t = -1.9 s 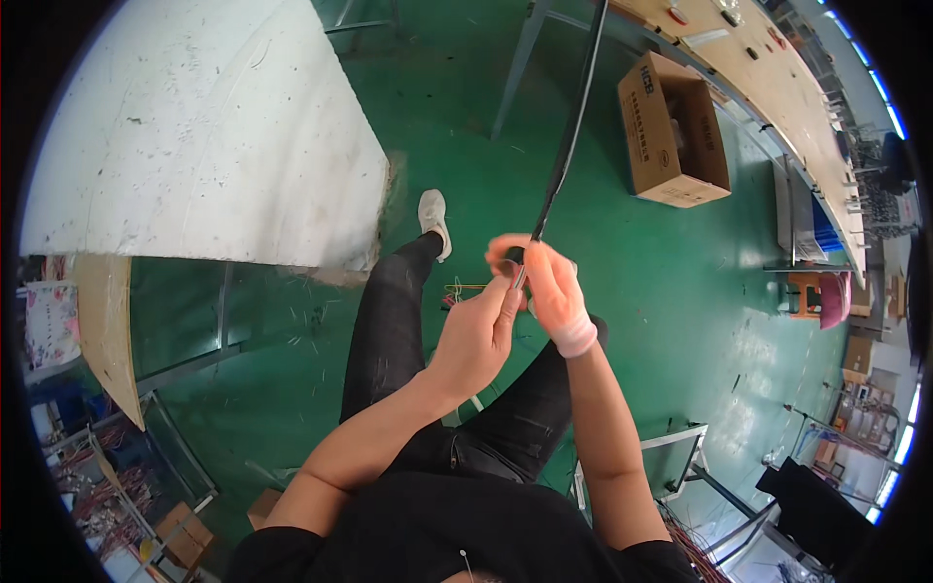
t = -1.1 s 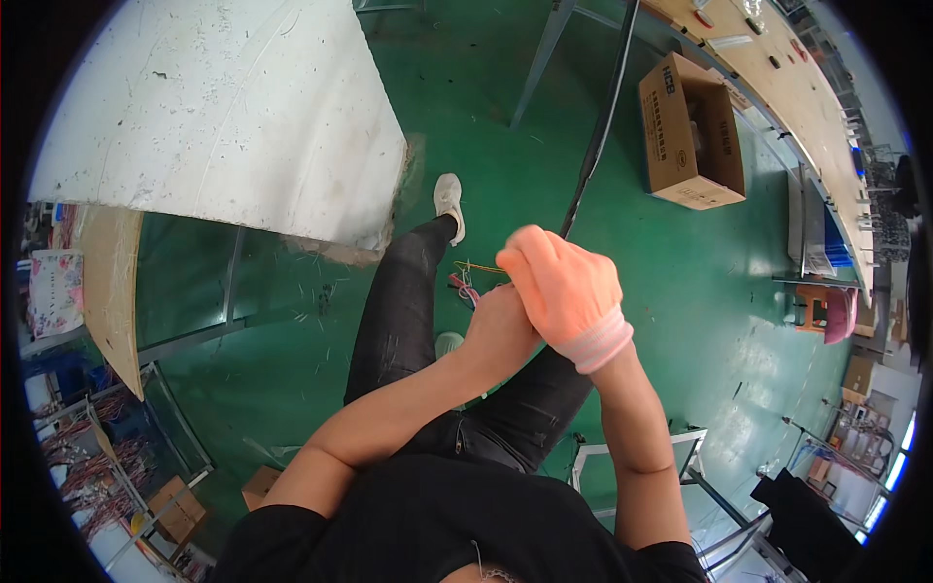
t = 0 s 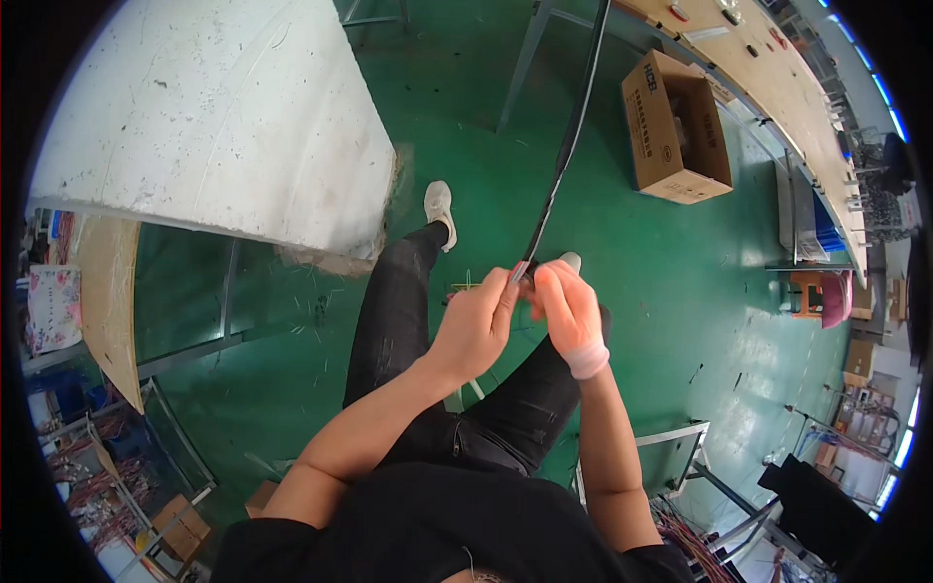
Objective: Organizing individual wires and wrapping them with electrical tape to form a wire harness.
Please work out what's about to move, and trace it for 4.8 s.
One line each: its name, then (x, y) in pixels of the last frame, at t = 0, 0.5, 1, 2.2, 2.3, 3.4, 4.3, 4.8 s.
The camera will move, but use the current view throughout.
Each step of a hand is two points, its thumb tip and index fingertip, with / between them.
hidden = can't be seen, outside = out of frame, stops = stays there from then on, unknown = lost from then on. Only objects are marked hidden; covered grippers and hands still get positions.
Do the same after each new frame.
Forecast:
black-taped harness of colored wires: (536, 238) (549, 241) (551, 257) (542, 260) (537, 265) (519, 221) (494, 251) (522, 238)
black electrical tape roll: (531, 277) (515, 262) (533, 279) (512, 291) (522, 301) (462, 292) (458, 315) (478, 281)
steel ruler: (706, 34) (706, 34) (706, 34) (706, 34) (706, 34) (706, 34) (704, 31) (787, 236)
left hand: (520, 289)/(512, 294) (526, 312)/(519, 319) (527, 322)/(528, 309) (518, 328)/(512, 331) (514, 327)/(508, 328) (486, 308)/(490, 339) (450, 322)/(459, 361) (485, 300)/(505, 326)
right hand: (535, 277)/(532, 287) (526, 264)/(518, 267) (506, 274)/(525, 256) (518, 293)/(499, 291) (522, 300)/(505, 298) (526, 283)/(528, 254) (688, 51)/(678, 59) (669, 282)/(651, 257)

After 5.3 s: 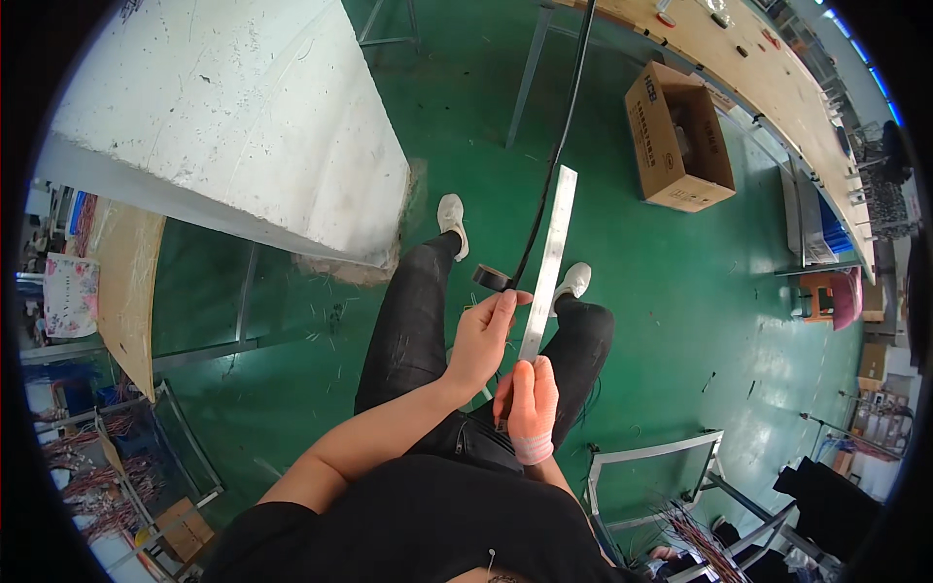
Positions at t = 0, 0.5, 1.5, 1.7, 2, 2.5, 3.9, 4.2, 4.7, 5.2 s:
black-taped harness of colored wires: (529, 248) (526, 249) (522, 253) (523, 257) (525, 255) (522, 259) (497, 274) (511, 246) (518, 257) (529, 212)
black electrical tape roll: (491, 278) (489, 278) (488, 277) (489, 278) (490, 280) (489, 280) (479, 334) (501, 305) (535, 294) (489, 264)
steel ruler: (550, 265) (541, 247) (561, 237) (551, 251) (542, 246) (537, 245) (703, 49) (696, 49) (678, 48) (678, 48)
left hand: (511, 294)/(527, 304) (508, 293)/(524, 305) (504, 292)/(523, 312) (508, 293)/(526, 313) (508, 295)/(524, 309) (506, 296)/(519, 316) (465, 332)/(473, 312) (481, 317)/(483, 279) (490, 291)/(505, 316) (500, 300)/(503, 297)
right hand: (526, 363)/(516, 376) (517, 358)/(511, 368) (547, 354)/(525, 358) (523, 354)/(516, 371) (517, 350)/(511, 370) (510, 349)/(508, 368) (704, 77)/(696, 85) (589, 202)/(585, 169) (519, 313)/(530, 292) (483, 271)/(507, 266)

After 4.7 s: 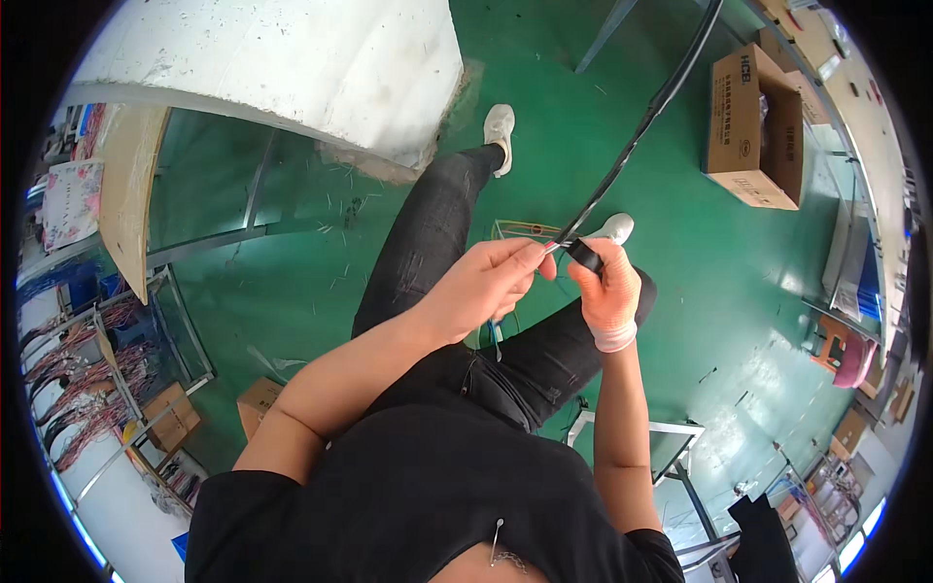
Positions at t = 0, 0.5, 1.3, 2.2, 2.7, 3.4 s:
black-taped harness of colored wires: (583, 216) (613, 169) (542, 197) (598, 247) (591, 247) (605, 259)
black electrical tape roll: (585, 257) (551, 221) hidden hidden hidden hidden
left hand: (539, 248)/(548, 279) (550, 264)/(553, 258) (532, 235)/(531, 247) (545, 289)/(551, 285) (544, 294)/(548, 296) (558, 313)/(549, 260)
right hand: (561, 272)/(580, 253) (542, 228)/(572, 230) (590, 280)/(594, 282) (552, 329)/(543, 320) (562, 317)/(554, 330) (579, 324)/(551, 323)

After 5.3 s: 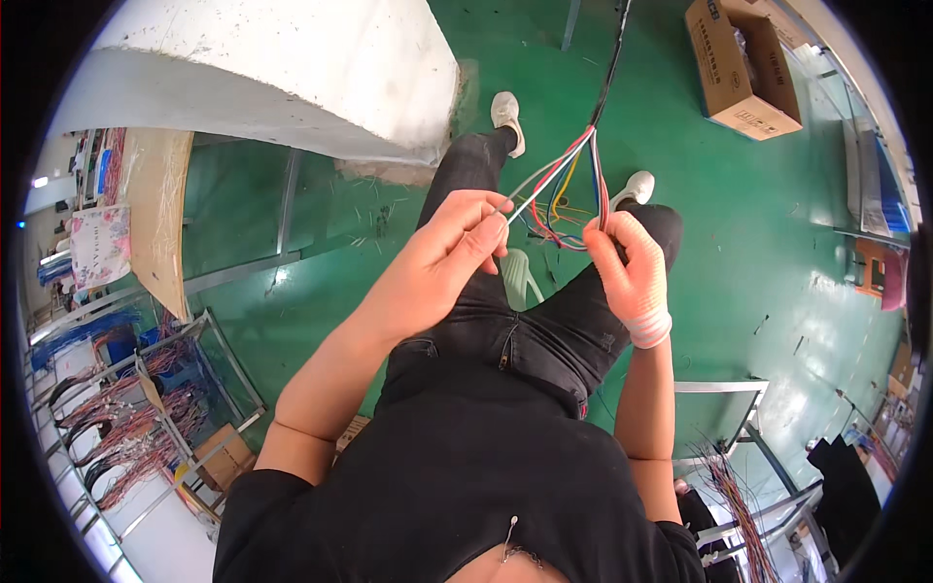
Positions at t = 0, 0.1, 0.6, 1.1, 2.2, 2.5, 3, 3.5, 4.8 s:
black-taped harness of colored wires: (592, 133) (602, 131) (641, 144) (637, 145) (629, 146) (626, 147) (612, 145) (551, 131) (622, 166)
left hand: (504, 223)/(513, 224) (507, 231)/(523, 241) (534, 227)/(547, 207) (573, 242)/(578, 207) (616, 192)/(605, 197) (617, 196)/(607, 203) (609, 171)/(612, 209) (485, 182)/(472, 178) (592, 276)/(595, 277)
right hand: (595, 234)/(592, 235) (594, 240)/(588, 243) (639, 250)/(610, 269) (635, 253)/(612, 272) (604, 248)/(595, 268) (600, 245)/(590, 265) (587, 248)/(585, 261) (609, 236)/(610, 247) (587, 308)/(569, 318)

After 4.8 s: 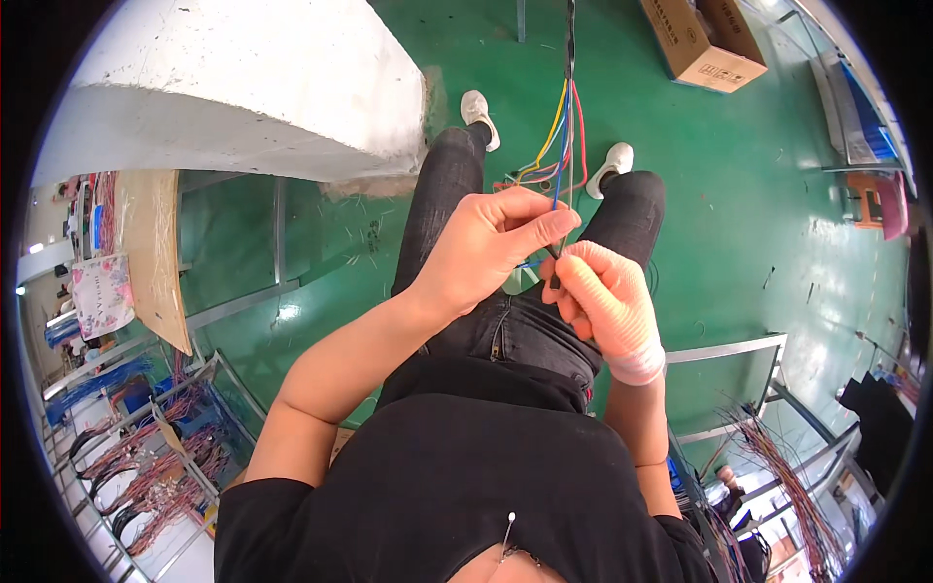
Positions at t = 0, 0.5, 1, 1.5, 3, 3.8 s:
black-taped harness of colored wires: (569, 109) (533, 99) (504, 92) (491, 91) (498, 88) (489, 88)
left hand: (562, 223)/(568, 227) (513, 245)/(520, 242) (469, 220)/(493, 259) (461, 207)/(494, 249) (457, 209)/(456, 233) (493, 233)/(485, 236)
right hand: (564, 258)/(549, 273) (511, 261)/(518, 254) (496, 195)/(464, 215) (474, 175)/(489, 199) (473, 159)/(467, 188) (532, 246)/(498, 147)

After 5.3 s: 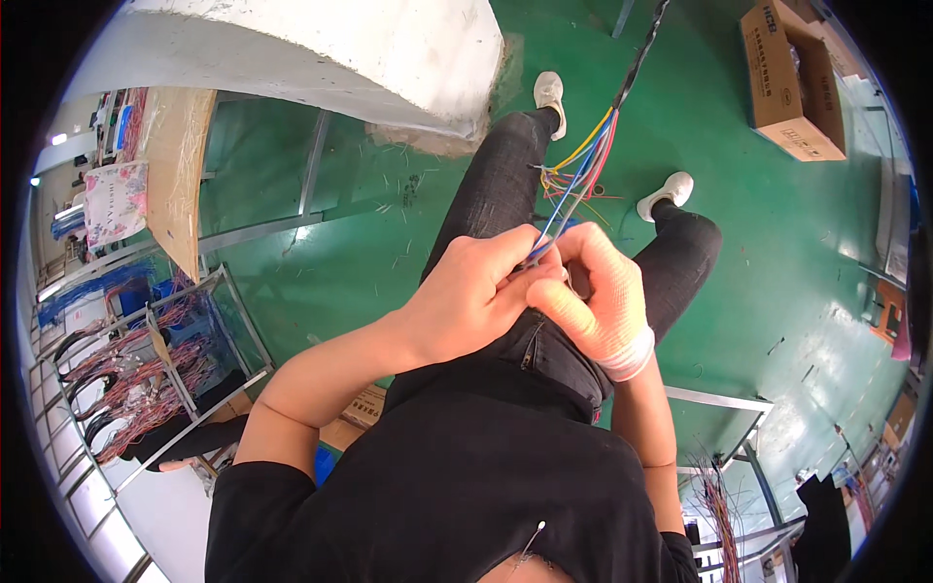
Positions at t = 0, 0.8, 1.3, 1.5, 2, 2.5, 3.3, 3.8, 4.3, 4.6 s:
black-taped harness of colored wires: (608, 124) (595, 116) (582, 107) (597, 109) (578, 97) (577, 98) (575, 103) stops
left hand: (558, 273)/(538, 275) (543, 253)/(524, 255) (531, 252)/(522, 252) (521, 250)/(518, 258) (497, 234)/(472, 261) (494, 229)/(465, 247) (479, 180)/(524, 243) (488, 227)/(509, 253) (503, 240)/(493, 214) (504, 219)/(499, 254)
right hand: (526, 299)/(561, 267) (559, 281)/(538, 262) (542, 262)/(537, 263) (519, 209)/(510, 218) (517, 184)/(507, 202) (530, 190)/(507, 196) (524, 183)/(519, 200) stops

